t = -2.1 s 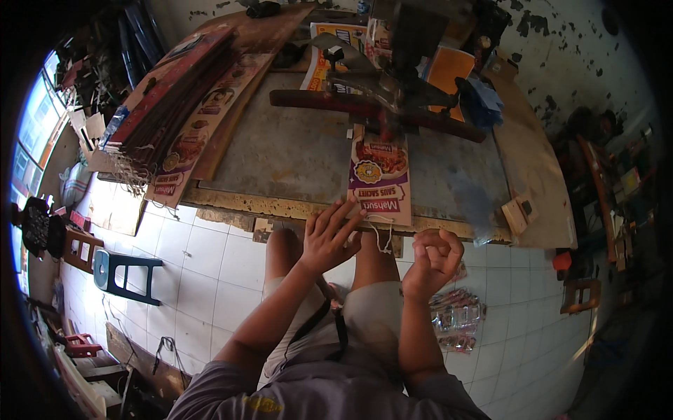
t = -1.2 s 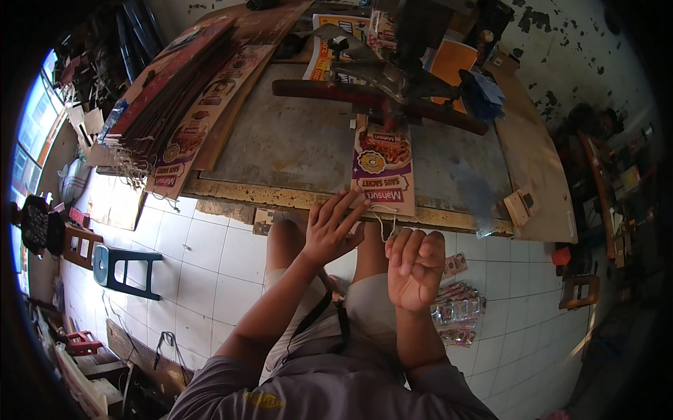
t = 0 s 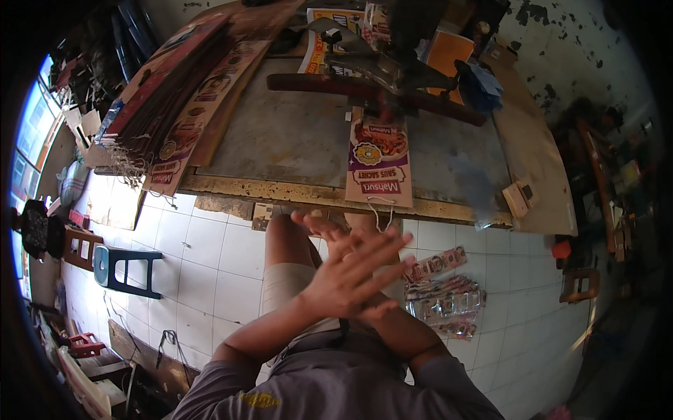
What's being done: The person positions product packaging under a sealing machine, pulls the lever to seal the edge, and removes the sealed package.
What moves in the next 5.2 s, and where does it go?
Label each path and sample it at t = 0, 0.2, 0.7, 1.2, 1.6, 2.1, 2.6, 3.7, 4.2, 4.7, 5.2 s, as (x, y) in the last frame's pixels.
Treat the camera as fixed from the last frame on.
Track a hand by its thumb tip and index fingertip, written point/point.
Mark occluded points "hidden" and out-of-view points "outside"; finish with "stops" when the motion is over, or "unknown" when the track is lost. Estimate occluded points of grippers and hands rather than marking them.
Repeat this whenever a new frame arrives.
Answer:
small wooden block with dark square patch: (520, 197) (520, 197) (520, 197) (519, 196) (496, 175) (383, 170) stops
small clear plastic sheet: hidden hidden hidden hidden hidden hidden hidden hidden hidden (461, 173) (512, 201)
left hand: (397, 304)/(408, 259) (392, 308)/(410, 263) (319, 303)/(311, 245) (306, 245)/(302, 213) (336, 223)/(338, 196) (335, 219)/(336, 196) (336, 217)/(337, 196) (335, 218)/(337, 195) (335, 217)/(337, 195) (334, 219)/(337, 195) (344, 247)/(341, 215)
right hand: (368, 219)/(311, 206) (385, 220)/(323, 214) (302, 318)/(281, 279) (510, 205)/(524, 191) (492, 197)/(496, 182) (394, 204)/(398, 181) (466, 209)/(482, 193) (465, 191)/(475, 179) (455, 175)/(463, 167) (457, 173)/(464, 166) (521, 201)/(521, 196)

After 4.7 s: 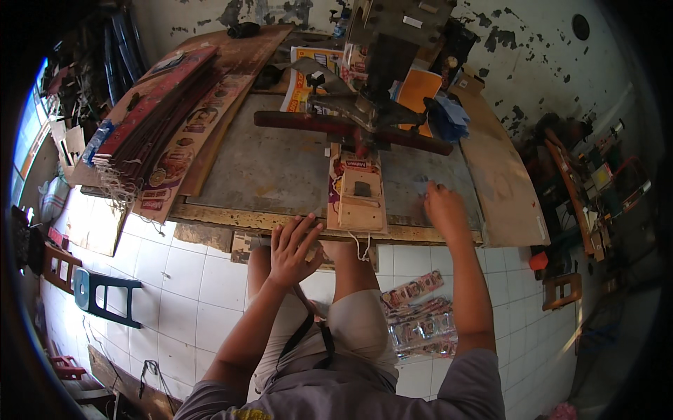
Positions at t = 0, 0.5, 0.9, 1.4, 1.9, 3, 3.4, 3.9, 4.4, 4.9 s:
small clear plastic sheet: (431, 199) (479, 219) (348, 258) (371, 179) (361, 183) (359, 190) stops
left hand: (315, 247)/(318, 224) (328, 271)/(324, 242) (322, 257)/(335, 243) (346, 177)/(344, 157) (330, 188)/(321, 154) (328, 187)/(330, 176) (328, 187)/(331, 176) (328, 187)/(331, 178) (331, 188)/(333, 170) (346, 203)/(349, 187)
right hand: (428, 199)/(434, 193) (487, 218)/(487, 214) (352, 287)/(366, 252) (397, 187)/(408, 160) (387, 191)/(397, 163) (391, 193)/(388, 185) (391, 193)/(388, 185) (391, 194)/(388, 186) (388, 195)/(391, 180) (377, 207)/(378, 184)

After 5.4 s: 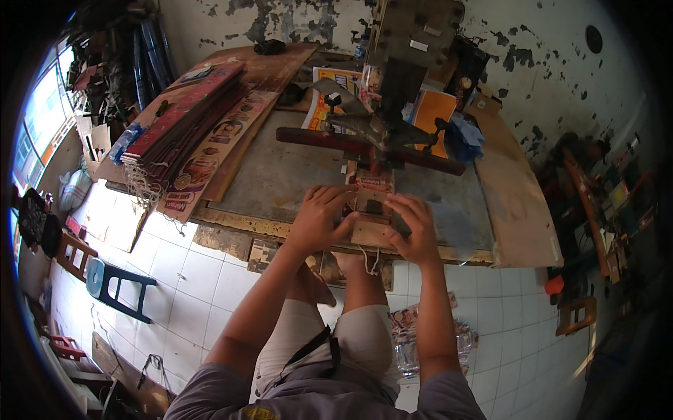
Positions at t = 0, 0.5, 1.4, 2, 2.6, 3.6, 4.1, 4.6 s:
left hand: (354, 216)/(353, 194) (326, 259)/(328, 239) (329, 256)/(329, 239) (328, 256)/(328, 235) (330, 257)/(330, 237) (237, 128)/(227, 119) (237, 133)/(225, 128) (235, 131)/(225, 129)
right hand: (385, 229)/(391, 203) (382, 237)/(390, 207) (372, 260)/(379, 239) (370, 250)/(379, 232) (385, 264)/(402, 244) (518, 200)/(525, 201) stops

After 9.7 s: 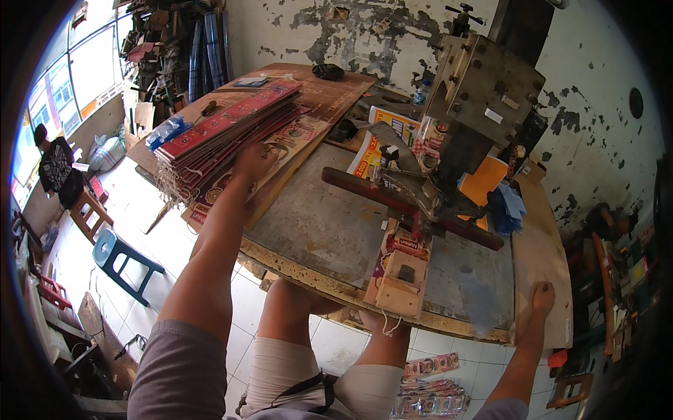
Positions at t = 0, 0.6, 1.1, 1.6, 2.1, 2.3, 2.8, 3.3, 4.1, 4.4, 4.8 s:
left hand: (276, 156)/(267, 148) (276, 156)/(266, 147) (275, 155)/(263, 143) (276, 156)/(265, 151) (276, 155)/(265, 153) (274, 156)/(263, 154) (273, 154)/(268, 154) (289, 175)/(287, 168) (354, 307)/(356, 290) (353, 307)/(357, 292) (348, 306)/(359, 293)
right hand: (543, 283)/(546, 283) (543, 283)/(547, 282) (543, 282)/(546, 282) (543, 283)/(547, 283) (546, 281)/(552, 282) (544, 279)/(548, 283) (541, 281)/(544, 285) (532, 289)/(536, 286) (411, 326)/(427, 312) stops

